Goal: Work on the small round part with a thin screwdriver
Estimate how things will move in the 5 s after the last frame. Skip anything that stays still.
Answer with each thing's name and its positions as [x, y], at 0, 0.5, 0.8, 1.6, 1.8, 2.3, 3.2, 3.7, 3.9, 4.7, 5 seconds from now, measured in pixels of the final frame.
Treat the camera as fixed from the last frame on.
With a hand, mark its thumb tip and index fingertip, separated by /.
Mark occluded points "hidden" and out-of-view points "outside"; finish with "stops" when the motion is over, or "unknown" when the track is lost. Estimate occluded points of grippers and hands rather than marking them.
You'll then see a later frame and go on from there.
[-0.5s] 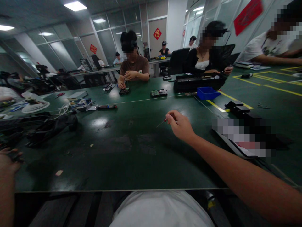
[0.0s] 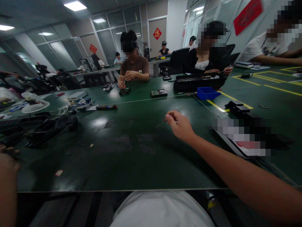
black cylindrical housing with silver rim: hidden [46, 131] [100, 118] [149, 126] [149, 126] [149, 126] [149, 127] [150, 126] [149, 126] [150, 128] [150, 129]
right hand: [166, 115]/[165, 118] [165, 116]/[164, 119] [165, 117]/[163, 115] [167, 115]/[166, 115] [166, 117]/[164, 117] [167, 116]/[165, 116] [166, 118]/[163, 121] [171, 110]/[169, 116] [172, 110]/[170, 115] [168, 116]/[165, 117] [167, 116]/[166, 118]

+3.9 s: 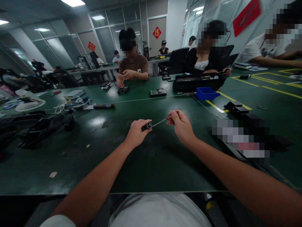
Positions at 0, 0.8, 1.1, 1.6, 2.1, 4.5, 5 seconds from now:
small round metal insert: [149, 125] [151, 128] [151, 129] [163, 141] [163, 141] hidden hidden
left hand: [150, 130]/[152, 121] [151, 132]/[153, 123] [151, 132]/[153, 124] [147, 125]/[147, 119] [165, 140]/[165, 135] unknown
right hand: [172, 111]/[169, 116] [167, 117]/[164, 118] [167, 117]/[165, 119] [168, 115]/[166, 114] [168, 115]/[165, 115] [163, 120]/[161, 121] [163, 120]/[161, 121]

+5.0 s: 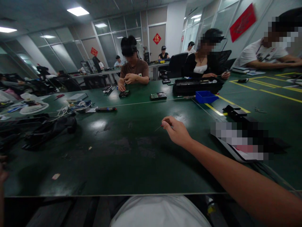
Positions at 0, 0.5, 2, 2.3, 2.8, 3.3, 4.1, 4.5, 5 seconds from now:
black cylindrical housing with silver rim: hidden [48, 141] [152, 130] [152, 129] [152, 129] [152, 129] [150, 127] [150, 128] [151, 130]
right hand: [163, 122]/[162, 124] [162, 122]/[161, 124] [164, 120]/[170, 125] [165, 117]/[170, 124] [162, 123]/[167, 126] [165, 120]/[164, 125] [170, 113]/[168, 118] [171, 113]/[169, 118] [168, 117]/[166, 121]

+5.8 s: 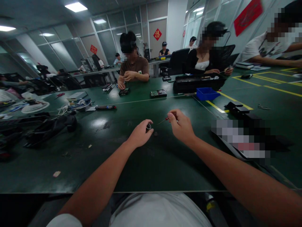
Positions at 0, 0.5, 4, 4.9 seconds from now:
thin red-handled screwdriver: [166, 119] [165, 120] [161, 124] [163, 126]
black cylindrical housing with silver rim: [148, 127] [151, 133] [52, 137] [149, 132]
small round metal insert: [156, 134] [155, 134] hidden [150, 131]
left hand: [152, 130]/[153, 124] [156, 135]/[156, 134] [59, 129]/[55, 124] [150, 135]/[154, 128]
right hand: [169, 114]/[167, 117] [168, 115]/[166, 117] [162, 120]/[161, 122] [163, 121]/[163, 124]

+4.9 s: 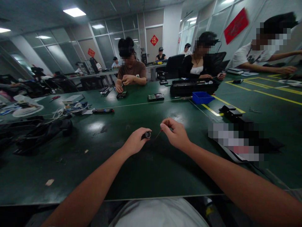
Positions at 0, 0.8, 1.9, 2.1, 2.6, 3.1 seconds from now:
thin red-handled screwdriver: [161, 129] [159, 128] [159, 128] [159, 125] [163, 123] [170, 113]
black cylindrical housing with silver rim: [147, 135] [145, 133] [145, 133] [145, 132] [146, 132] [156, 138]
small round metal insert: [148, 134] [147, 133] [147, 133] [146, 131] [174, 138] [174, 138]
left hand: [148, 138]/[152, 132] [148, 137]/[150, 129] [148, 137]/[150, 129] [148, 135]/[150, 127] [148, 136]/[149, 126] [163, 141]/[161, 138]
right hand: [161, 124]/[161, 127] [159, 125]/[161, 127] [161, 124]/[158, 121] [162, 120]/[161, 122] [168, 116]/[166, 119] [177, 110]/[174, 110]

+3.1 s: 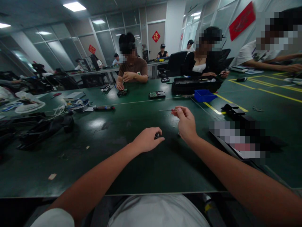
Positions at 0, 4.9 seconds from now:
thin red-handled screwdriver: [171, 110] [164, 119]
black cylindrical housing with silver rim: [157, 136] [44, 135]
left hand: [164, 139]/[162, 135] [47, 135]/[52, 131]
right hand: [178, 108]/[175, 108] [167, 114]/[165, 116]

